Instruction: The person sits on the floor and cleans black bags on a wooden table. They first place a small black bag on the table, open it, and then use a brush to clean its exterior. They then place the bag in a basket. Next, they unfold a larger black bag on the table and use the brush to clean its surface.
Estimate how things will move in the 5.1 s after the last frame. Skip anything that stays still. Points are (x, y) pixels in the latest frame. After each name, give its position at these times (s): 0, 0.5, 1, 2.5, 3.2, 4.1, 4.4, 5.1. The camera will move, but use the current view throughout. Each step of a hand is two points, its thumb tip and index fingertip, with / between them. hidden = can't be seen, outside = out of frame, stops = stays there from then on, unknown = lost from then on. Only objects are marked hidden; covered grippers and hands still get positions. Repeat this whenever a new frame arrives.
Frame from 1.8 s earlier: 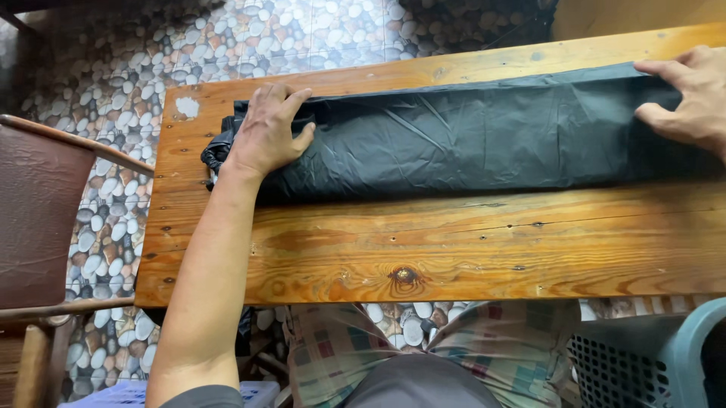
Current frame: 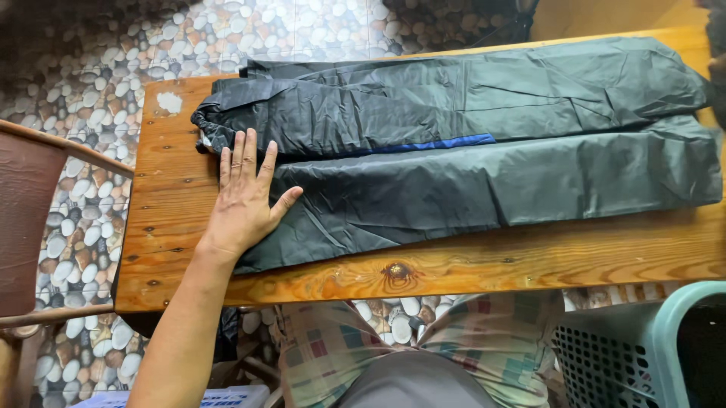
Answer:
large black folded waterproof bag: (459, 147) (459, 147) (459, 147) (436, 152) (426, 159) (449, 150) (459, 142) (474, 152)
feather duster with orange handle: hidden (598, 156) (470, 171) (608, 172) (372, 192) (653, 148) (659, 144) outside
left hand: (302, 192)/(275, 144) (286, 181)/(265, 144) (271, 171)/(257, 144) (324, 121)/(326, 124) (332, 253)/(304, 221) (355, 125)/(348, 107) (387, 94)/(379, 71) (391, 125)/(386, 130)

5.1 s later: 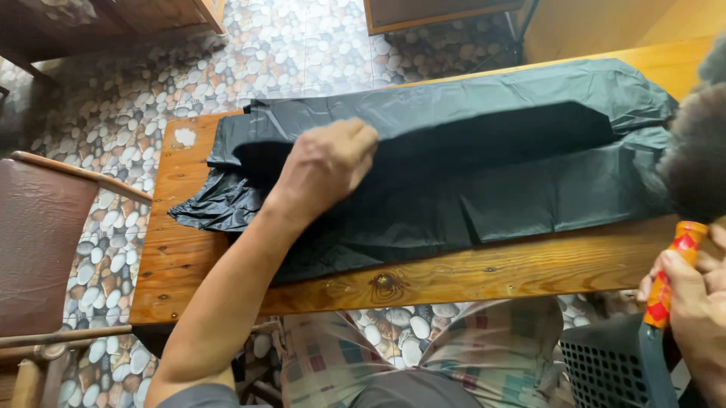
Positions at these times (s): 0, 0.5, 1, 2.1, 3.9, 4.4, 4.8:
large black folded waterproof bag: (448, 168) (426, 168) (426, 168) (433, 169) (429, 175) (429, 175) (452, 170)
feather duster with orange handle: (701, 164) (498, 193) (470, 195) (661, 130) (503, 195) (561, 162) (403, 234)
left hand: (370, 146)/(365, 151) (369, 258)/(359, 228) (367, 262)/(360, 231) (392, 119)/(384, 96) (367, 256)/(346, 215) (366, 257)/(347, 220) (358, 231)/(345, 210)
right hand: (671, 251)/(685, 243) (499, 304)/(511, 253) (468, 297)/(480, 246) (621, 199)/(648, 184) (487, 307)/(501, 259) (559, 252)/(576, 217) (493, 327)/(477, 276)

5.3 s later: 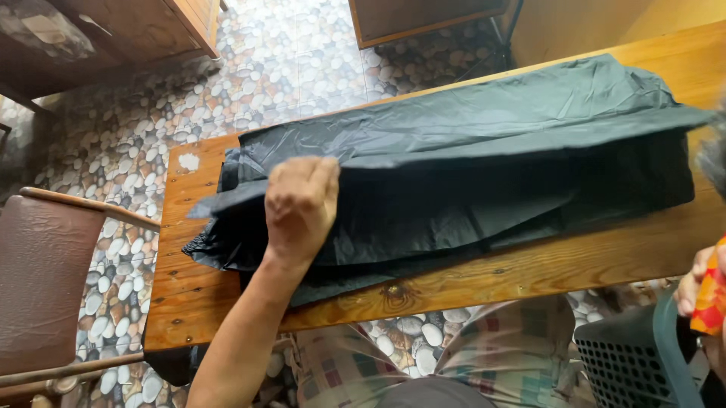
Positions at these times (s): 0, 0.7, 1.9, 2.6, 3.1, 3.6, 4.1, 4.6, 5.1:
large black folded waterproof bag: (459, 170) (449, 181) (419, 183) (412, 185) (413, 182) (412, 186) (426, 179) (433, 184) (425, 145)
feather duster with orange handle: (481, 216) (598, 171) (464, 190) (320, 214) (341, 208) (542, 156) (486, 196) (551, 183) (695, 308)
left hand: (334, 171)/(333, 164) (362, 226)/(346, 189) (326, 189)/(313, 176) (282, 227)/(261, 195) (240, 224)/(230, 220) (243, 192)/(222, 182) (267, 195)/(253, 175) (365, 294)/(348, 271) (318, 150)/(309, 154)

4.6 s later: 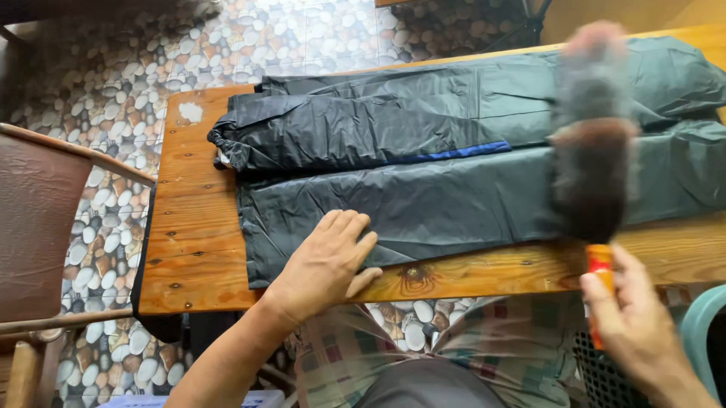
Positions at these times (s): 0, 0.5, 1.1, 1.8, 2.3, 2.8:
large black folded waterproof bag: (465, 159) (468, 114) (474, 106) stops
feather duster with orange handle: (592, 170) (711, 310) (630, 150) (326, 155) (721, 88) hidden
left hand: (381, 271)/(366, 245) (346, 108)/(335, 111) (316, 118)/(288, 95) (167, 110)/(166, 87) (275, 130)/(246, 108) (273, 126)/(238, 100)
right hand: (590, 283)/(607, 246) (725, 270)/(707, 277) (608, 262)/(637, 219) (352, 279)/(352, 224) (701, 188)/(724, 155) unknown

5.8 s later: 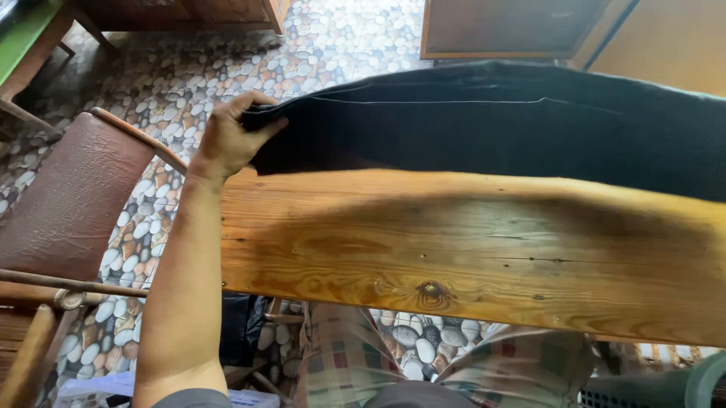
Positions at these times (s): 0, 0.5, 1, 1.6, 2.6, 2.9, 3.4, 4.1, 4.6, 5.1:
large black folded waterproof bag: (499, 125) (495, 175) stops
feather duster with orange handle: hidden hidden (670, 265) (395, 174) (410, 222) (630, 211) (470, 199) (643, 217) (616, 212) (339, 248)
left hand: (293, 126)/(288, 109) (293, 196)/(300, 185) (318, 168)/(300, 145) (251, 150)/(255, 131) (283, 158)/(287, 146) (308, 167)/(297, 152) (316, 171)/(298, 153) (314, 173)/(301, 156) (313, 173)/(301, 154) (296, 166)/(293, 147)

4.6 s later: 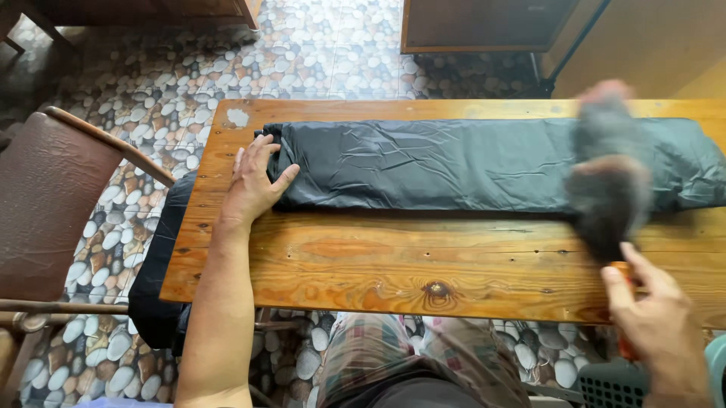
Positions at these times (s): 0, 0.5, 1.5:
feather duster with orange handle: (609, 198) (329, 248) (541, 169)
left hand: (296, 169)/(281, 149) (276, 162)/(272, 142) (289, 170)/(276, 152)
right hand: (605, 276)/(619, 250) (400, 325)/(389, 282) (576, 241)/(578, 215)

